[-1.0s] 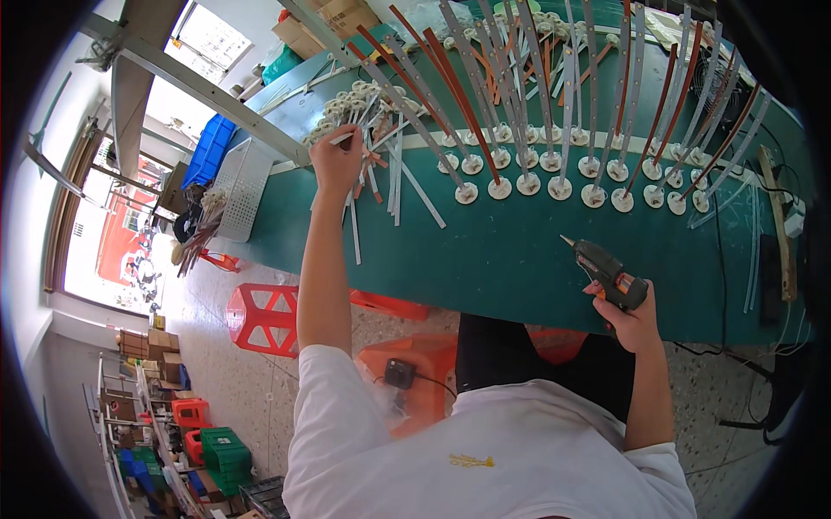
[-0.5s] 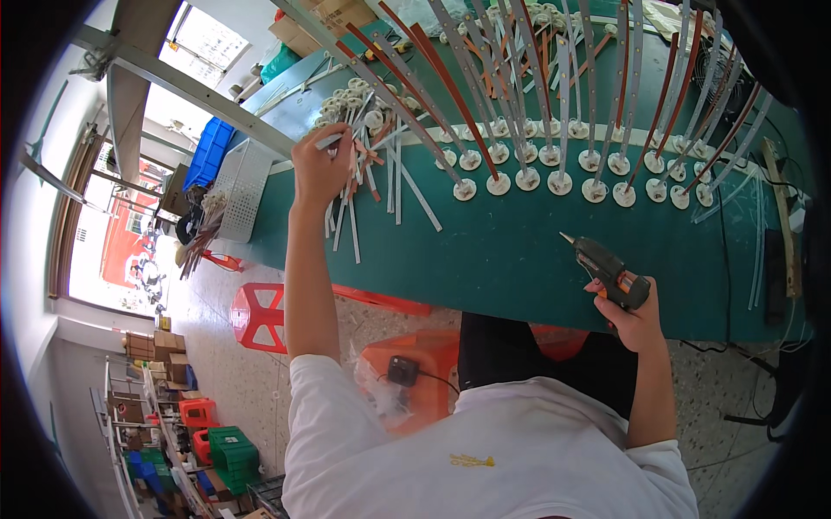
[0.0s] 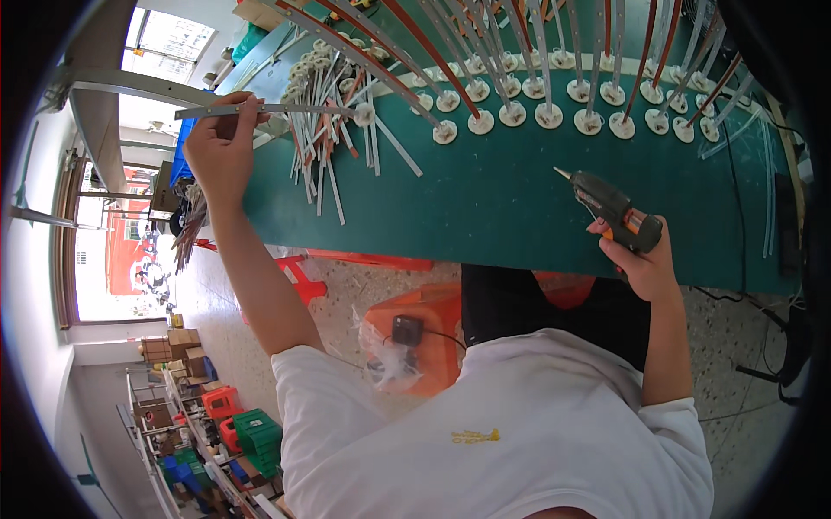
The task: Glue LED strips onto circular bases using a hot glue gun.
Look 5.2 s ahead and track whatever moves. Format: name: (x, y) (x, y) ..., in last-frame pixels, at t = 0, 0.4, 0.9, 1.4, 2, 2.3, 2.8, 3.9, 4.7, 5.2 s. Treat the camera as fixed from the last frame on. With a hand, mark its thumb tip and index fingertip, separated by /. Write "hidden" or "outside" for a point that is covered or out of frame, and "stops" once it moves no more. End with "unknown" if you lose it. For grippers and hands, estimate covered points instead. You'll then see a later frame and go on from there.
dark green hot glue gun: (610, 208) (614, 210) (617, 208) (511, 239) (504, 263) (493, 274) (493, 272) (495, 271) stops
LED strip with round white base: (275, 109) (315, 169) (310, 187) (307, 187) (339, 190) (338, 196) (339, 190) (339, 192) (330, 196) (335, 184)
left hand: (249, 99)/(249, 92) (286, 151)/(281, 142) (385, 199)/(379, 187) (396, 203)/(393, 200) (440, 220)/(436, 220) (439, 221)/(439, 217) (440, 220)/(437, 218) (439, 223)/(438, 223) (440, 217)/(437, 213) (442, 215)/(439, 210)
right hand: (604, 242)/(601, 229) (607, 246)/(601, 230) (612, 246)/(604, 228) (520, 268)/(519, 258) (514, 285)/(522, 275) (516, 290)/(515, 276) (518, 291)/(516, 276) (512, 290)/(522, 283) stops

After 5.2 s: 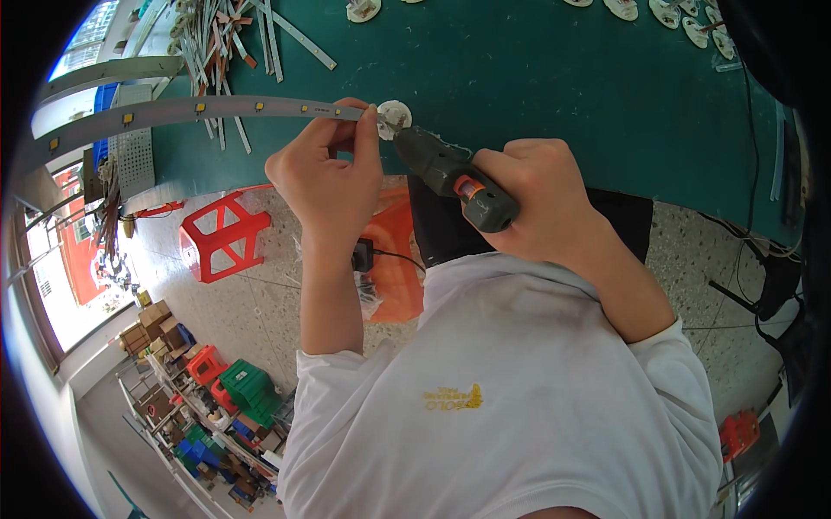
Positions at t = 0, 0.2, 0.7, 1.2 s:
left hand: (368, 112)/(364, 106) (369, 114)/(365, 110) (368, 111)/(365, 106) (364, 119)/(371, 89)

